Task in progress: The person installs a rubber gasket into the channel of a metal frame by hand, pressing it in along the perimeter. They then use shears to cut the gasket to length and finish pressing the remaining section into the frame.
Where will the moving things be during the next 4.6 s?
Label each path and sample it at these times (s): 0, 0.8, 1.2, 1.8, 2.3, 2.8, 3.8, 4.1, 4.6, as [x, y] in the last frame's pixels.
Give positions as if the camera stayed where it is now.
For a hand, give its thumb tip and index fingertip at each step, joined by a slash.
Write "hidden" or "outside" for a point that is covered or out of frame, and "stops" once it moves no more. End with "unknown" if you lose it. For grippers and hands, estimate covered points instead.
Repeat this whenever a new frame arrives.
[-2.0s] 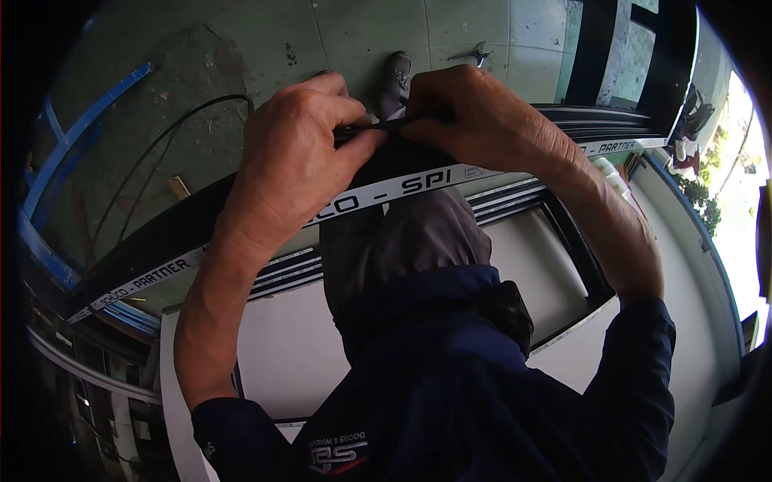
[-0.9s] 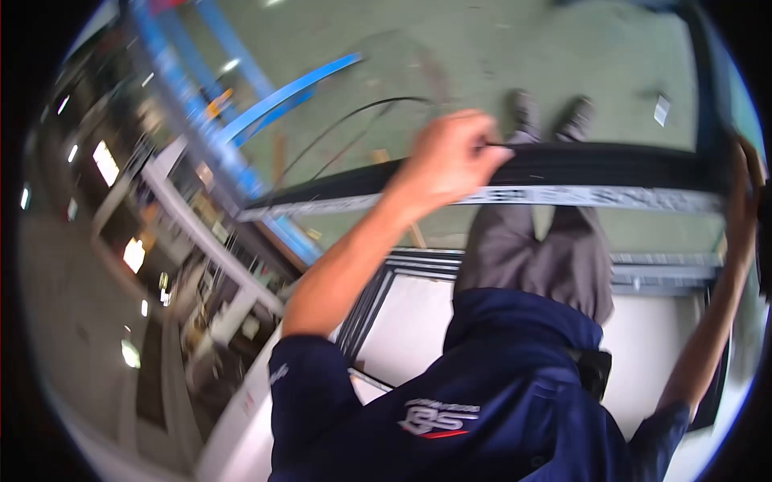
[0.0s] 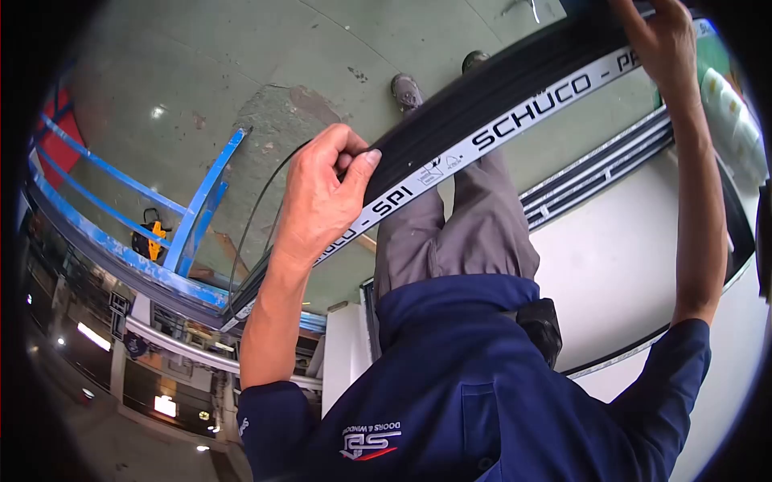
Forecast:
black rubber gasket strip: [374, 145] [365, 143] [379, 129] [461, 66] [471, 58] [525, 24] [533, 24] [499, 43] [487, 52]
left hand: [372, 157]/[357, 163] [370, 153]/[350, 166] [383, 138]/[340, 165] [489, 68]/[420, 100] [473, 66]/[445, 83] [526, 39]/[480, 57] [542, 31]/[508, 53] [492, 27]/[485, 55] [486, 42]/[464, 73]
right hand: outside outside outside outside/[599, 0] outside outside/[620, 5] outside/[622, 7] outside/[623, 13] outside/[622, 16]

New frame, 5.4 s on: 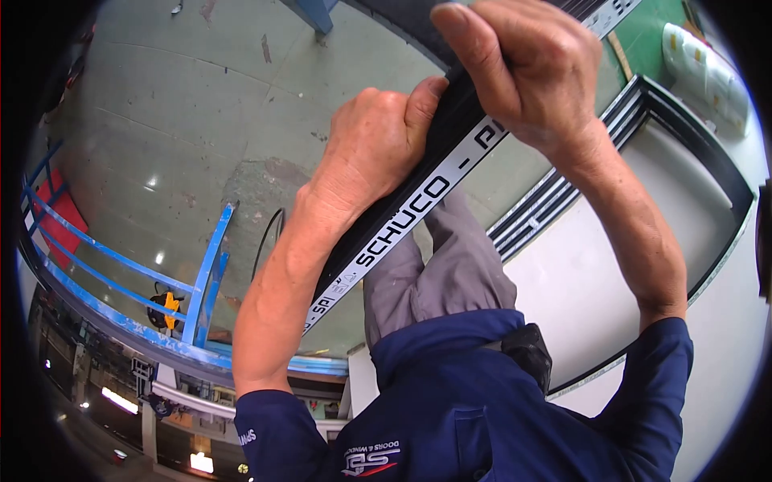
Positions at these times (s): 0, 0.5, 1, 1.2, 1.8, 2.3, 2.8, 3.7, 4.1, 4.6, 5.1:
black rubber gasket strip: [449, 80] [427, 114] [536, 15] [537, 8] [515, 61] [552, 21] [547, 9] [274, 299] [255, 332] [267, 307] [270, 313]
left hand: [439, 84]/[414, 128] [430, 133]/[421, 41] [535, 18]/outside [539, 8]/outside outside outside outside [273, 310]/[268, 298] [265, 339]/[253, 331] [260, 340]/[251, 337] [257, 343]/[253, 342]
right hand: [440, 18]/[483, 47] outside outside outside outside outside/[621, 6] outside/[620, 1] [361, 185]/[346, 158] [307, 263]/[306, 251] stops

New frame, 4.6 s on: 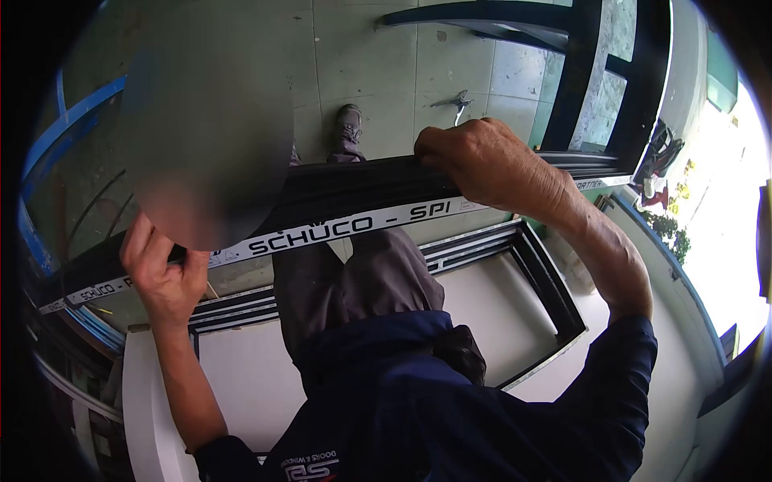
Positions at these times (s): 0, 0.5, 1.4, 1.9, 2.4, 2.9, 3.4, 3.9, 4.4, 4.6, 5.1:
black rubber gasket strip: [302, 167] [282, 180] [250, 181] [259, 178] [258, 187] [251, 190] [219, 197] [221, 196] [218, 196] [219, 195] [227, 191]
left hand: [199, 216]/[194, 199] [191, 219]/[182, 213] [193, 219]/[183, 210] [188, 217]/[176, 206] [188, 245]/[171, 244] [186, 241]/[172, 241] [186, 235]/[173, 238] [189, 235]/[174, 238] [191, 230]/[173, 233] stops
right hand: [429, 157]/[433, 154] [420, 161]/[420, 158] [414, 164]/[409, 152] [432, 160]/[425, 150] [425, 163]/[426, 154] [415, 165]/[416, 156] [404, 164]/[406, 156] [396, 164]/[401, 156] [379, 167]/[382, 159] [378, 166]/[379, 158] [363, 170]/[367, 160]

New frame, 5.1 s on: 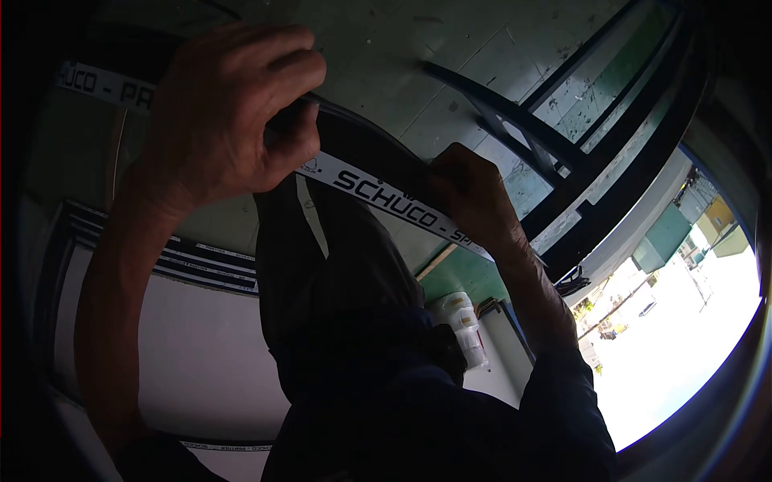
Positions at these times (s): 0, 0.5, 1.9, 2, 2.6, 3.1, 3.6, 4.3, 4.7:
black rubber gasket strip: [328, 106] [338, 112] [351, 117] [354, 117] [353, 120] [349, 116] [348, 115] [335, 109] [195, 41]
left hand: [296, 110]/[284, 89] [295, 110]/[288, 90] [301, 106]/[295, 91] [300, 110]/[293, 96] [314, 118]/[300, 101] [304, 109]/[302, 96] [309, 109]/[300, 96] [304, 97]/[297, 90] [164, 44]/[166, 30]
right hand: [430, 180]/[429, 175] [426, 173]/[426, 168] [398, 157]/[399, 152] [395, 158]/[396, 153] [382, 148]/[388, 144] [375, 143]/[377, 138] [367, 141]/[367, 138] [350, 127]/[353, 123] [342, 120]/[343, 119]

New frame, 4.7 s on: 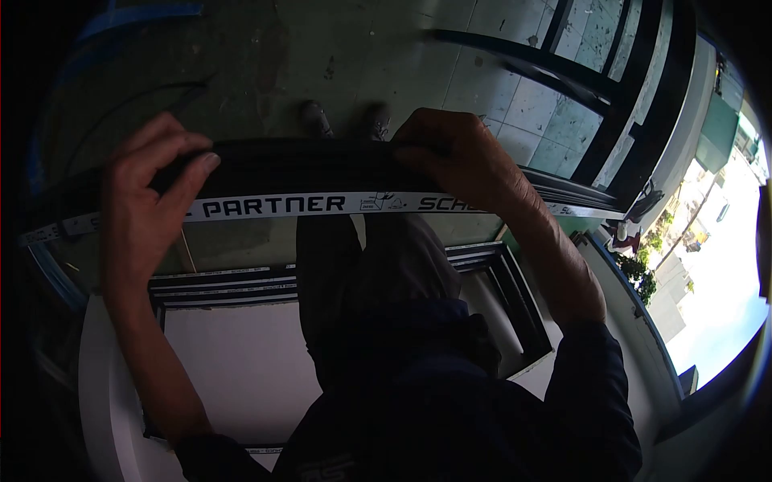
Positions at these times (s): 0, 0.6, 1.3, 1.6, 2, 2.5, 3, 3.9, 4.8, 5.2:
black rubber gasket strip: [241, 142] [237, 144] [243, 143] [245, 143] [253, 142] [254, 142] [254, 139] [259, 139] [252, 143] [242, 141]
left hand: [214, 158]/[207, 147] [201, 160]/[193, 152] stops
right hand: [401, 152]/[400, 147] [398, 154]/[402, 147] [387, 152]/[391, 144] [380, 151]/[384, 147] [373, 154]/[381, 148] [363, 150]/[370, 143] [347, 149]/[355, 141] [324, 150]/[329, 142] [289, 149]/[301, 138] [272, 148]/[284, 138]

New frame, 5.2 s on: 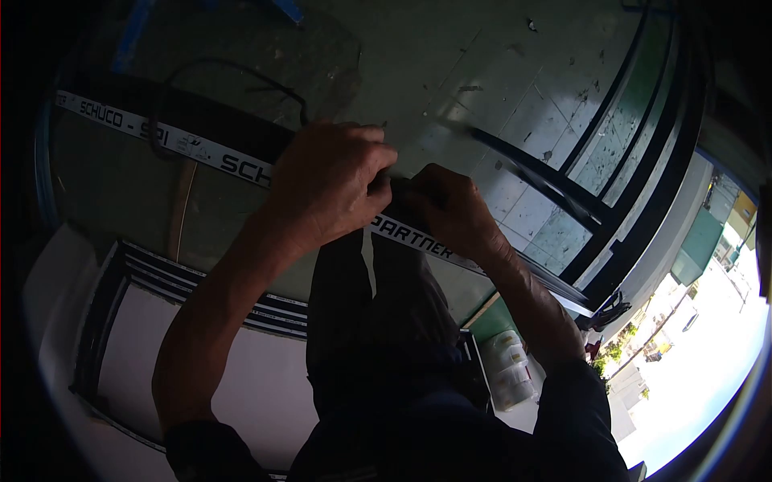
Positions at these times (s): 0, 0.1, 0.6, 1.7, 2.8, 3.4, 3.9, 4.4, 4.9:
black rubber gasket strip: [399, 181] [397, 181] [412, 191] [504, 242] [535, 263] [524, 255] [532, 258] [540, 267] [540, 266]
left hand: [377, 178]/[369, 173] [377, 179]/[367, 172] [402, 194]/[407, 179] [501, 247]/[495, 234] [534, 269]/[523, 267] [525, 261]/[520, 253] [534, 261]/[525, 259] [547, 271]/[532, 264] [542, 272]/[531, 265]
right hand: [409, 196]/[415, 192] [403, 194]/[409, 191] [564, 246]/[561, 237] [585, 270]/[578, 274] [585, 276]/[575, 280] [583, 275]/[573, 277] [587, 276]/[576, 278] [588, 279]/[578, 277] [594, 281]/[578, 281]

